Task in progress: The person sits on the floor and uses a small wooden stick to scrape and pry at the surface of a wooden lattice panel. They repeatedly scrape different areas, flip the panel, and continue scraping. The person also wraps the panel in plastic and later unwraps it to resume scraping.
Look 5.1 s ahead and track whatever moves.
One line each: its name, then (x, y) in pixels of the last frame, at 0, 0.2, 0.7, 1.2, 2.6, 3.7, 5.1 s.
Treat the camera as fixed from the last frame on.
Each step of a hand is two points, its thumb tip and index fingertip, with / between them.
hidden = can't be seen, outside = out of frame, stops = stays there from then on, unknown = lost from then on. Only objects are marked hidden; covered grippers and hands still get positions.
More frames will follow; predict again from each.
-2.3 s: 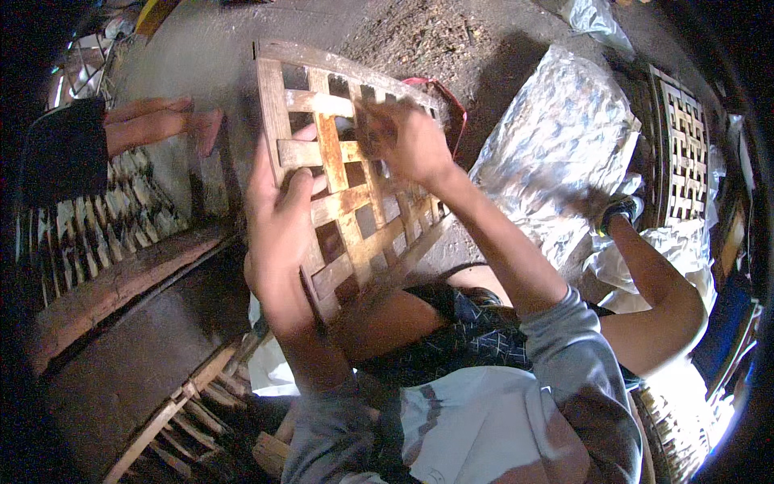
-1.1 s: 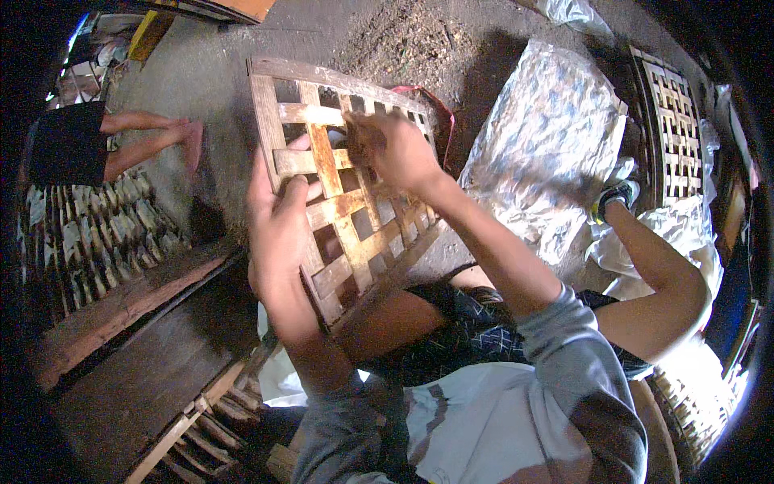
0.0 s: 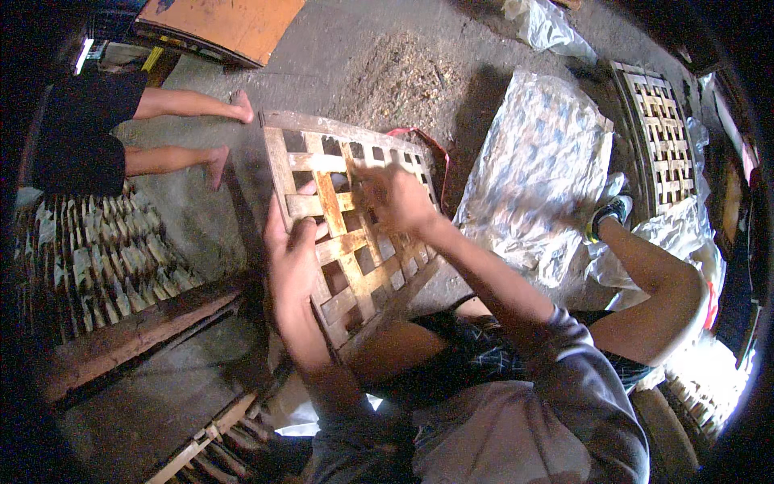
flat wooden stick: hidden hidden (485, 173) (430, 151) (418, 146) (428, 166) (421, 158)
left hand: (311, 219)/(295, 173) (309, 219)/(294, 174) (301, 186)/(301, 170) (279, 155)/(292, 143) (286, 156)/(297, 143) stops
right hand: (368, 192)/(362, 175) (370, 197)/(363, 177) (401, 174)/(396, 152) (359, 158)/(367, 154) (347, 153)/(359, 152) (359, 164)/(370, 164) (348, 156)/(357, 156)

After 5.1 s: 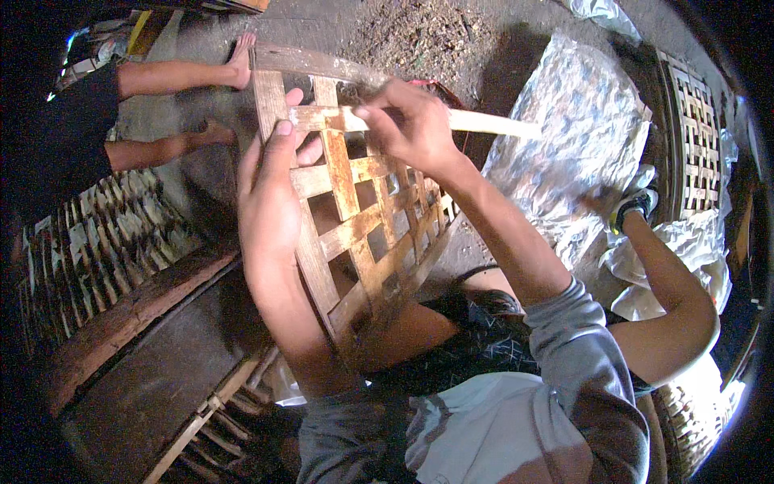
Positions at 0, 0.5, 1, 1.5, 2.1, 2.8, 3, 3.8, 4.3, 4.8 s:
wooden lattice panel: (365, 196) (367, 195) (364, 199) (376, 198) (387, 199) (374, 195) (373, 197) (374, 195) (376, 198) (402, 187)
flat wooden stick: (450, 120) (454, 120) (439, 116) (502, 114) (525, 207) (473, 175) (468, 171) (506, 109) (559, 140) (656, 207)
left hand: (283, 120)/(296, 97) (284, 117)/(300, 94) (279, 121)/(289, 99) (278, 118)/(292, 94) (270, 131)/(278, 116) (278, 133)/(285, 118) (281, 135)/(285, 119) (273, 136)/(279, 120) (279, 129)/(279, 108) (280, 158)/(277, 131)
right hand: (359, 112)/(370, 111) (365, 103)/(378, 105) (348, 117)/(355, 115) (410, 77)/(424, 76) (455, 152)/(470, 142) (381, 143)/(385, 137) (385, 139)/(389, 139) (415, 83)/(442, 90) (461, 122)/(459, 91) (558, 184)/(588, 209)

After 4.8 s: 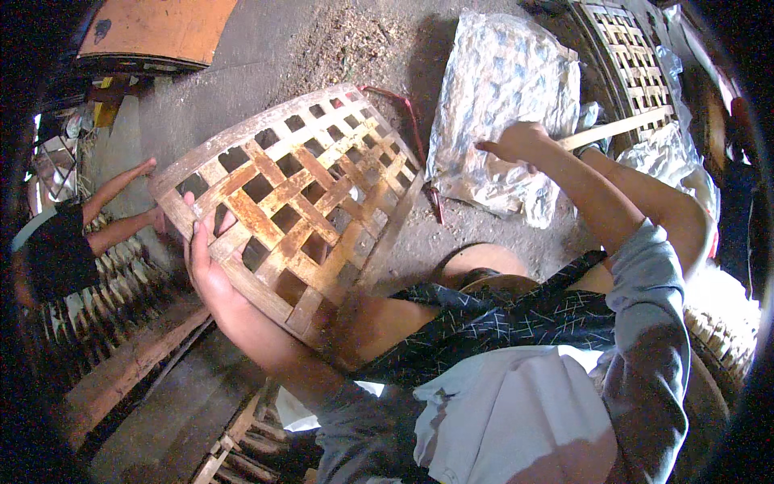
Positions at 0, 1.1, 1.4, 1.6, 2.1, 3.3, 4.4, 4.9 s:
flat wooden stick: (587, 137) (456, 132) (388, 140) (382, 134) (376, 132) (360, 165) (370, 194) (386, 182)
left hand: (196, 215)/(193, 191) (206, 202)/(204, 179) (207, 204)/(204, 180) (207, 200)/(203, 180) (207, 200)/(203, 179) (207, 196)/(207, 177) stops
right hand: (474, 147)/(516, 161) (395, 167)/(399, 158) (348, 171)/(361, 167) (336, 173)/(360, 173) (341, 165)/(357, 160) (338, 171)/(355, 167) (344, 168)/(358, 166) (361, 204)/(346, 184)

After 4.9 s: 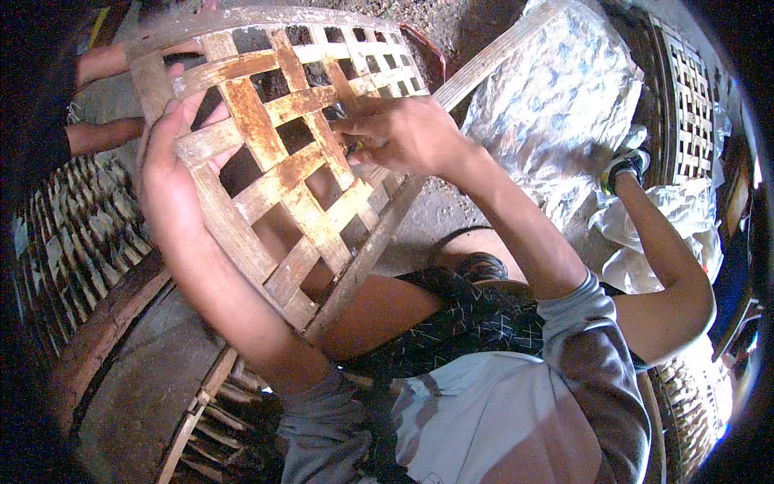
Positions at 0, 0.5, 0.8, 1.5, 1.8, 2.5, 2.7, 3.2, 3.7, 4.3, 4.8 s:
wooden lattice panel: (305, 148) (301, 146) (316, 143) (305, 139) (299, 138) (306, 119) (307, 121) (300, 119) (286, 120) (275, 122) (264, 128)
flat wooden stick: (455, 88) (437, 70) (569, 96) (465, 116) (465, 106) (626, 152) (633, 169) (595, 145) stops
left hand: (172, 96)/(182, 72) (180, 94)/(183, 74) (179, 100)/(182, 80) (168, 110)/(169, 86) (169, 109)/(170, 84) (171, 109)/(180, 78) (169, 113)/(176, 81) (155, 118)/(184, 95) (139, 132)/(164, 107) (131, 138)/(152, 111) (130, 152)/(144, 124)
right hand: (359, 156)/(346, 129) (370, 142)/(362, 132) (429, 98)/(436, 90) (368, 166)/(358, 135) (343, 122)/(352, 115) (560, 91)/(570, 90) (554, 118)/(567, 109) (357, 115)/(362, 81) (342, 96)/(359, 66) (343, 89)/(359, 69) (281, 96)/(292, 53)

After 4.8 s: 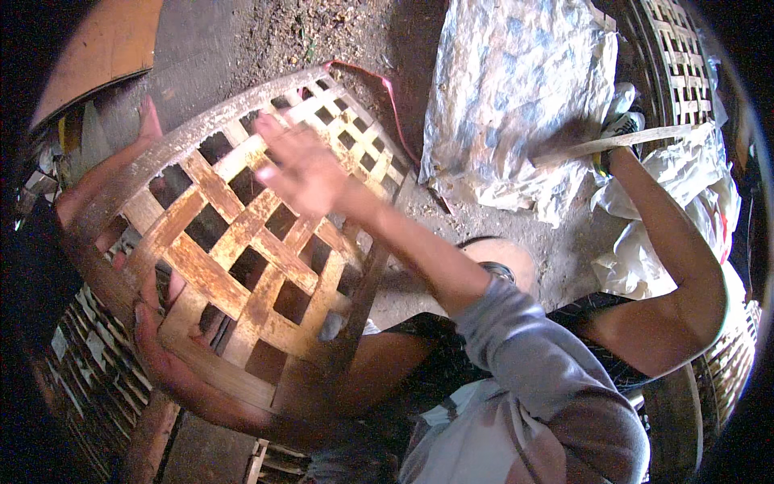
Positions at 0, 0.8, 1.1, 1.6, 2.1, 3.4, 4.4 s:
wooden lattice panel: (252, 232) (255, 225) (257, 248) (247, 251) (252, 243) (252, 239) (266, 267)
left hand: (142, 310)/(143, 266) (137, 306)/(130, 258) (140, 310)/(129, 265) (115, 305)/(116, 254) (114, 306)/(112, 253) (143, 335)/(121, 278) (145, 334)/(127, 269)
right hand: (259, 185)/(256, 129) (308, 155)/(331, 106) (246, 268)/(226, 201) (251, 240)/(245, 164) (243, 196)/(251, 110) (228, 349)/(175, 263) (243, 295)/(222, 207)

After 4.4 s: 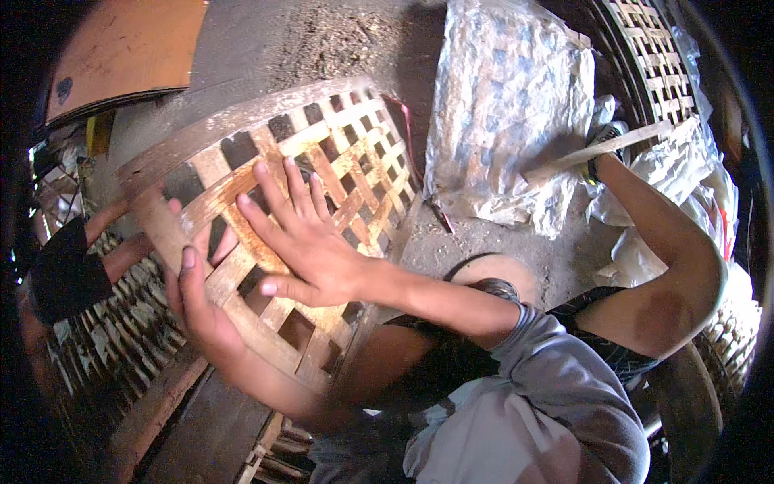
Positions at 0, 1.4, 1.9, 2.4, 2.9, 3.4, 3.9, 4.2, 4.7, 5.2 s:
wooden lattice panel: (296, 224) (299, 243) (286, 278) (273, 301) (286, 244) (261, 239) (259, 212) (263, 218) (266, 210) (269, 204)
flat wooden stick: (600, 149) (523, 96) (397, 283) (401, 247) (340, 132) (327, 168) (351, 148) (368, 153) (367, 145) (365, 155)
left hand: (182, 253)/(176, 211) (183, 231)/(183, 199) (183, 224)/(178, 176) (176, 234)/(156, 169) (194, 203)/(195, 157) (184, 223)/(165, 167) (178, 211)/(155, 163) (176, 215)/(160, 165) (181, 221)/(160, 171) (176, 227)/(160, 183)
right hand: (270, 258)/(264, 182) (522, 111)/(510, 86) (426, 278)/(401, 269) (429, 233)/(417, 228) (396, 136)/(365, 107) (329, 172)/(295, 132) (341, 150)/(324, 117) (359, 151)/(345, 117) (353, 147)/(337, 114) (349, 155)/(330, 124)

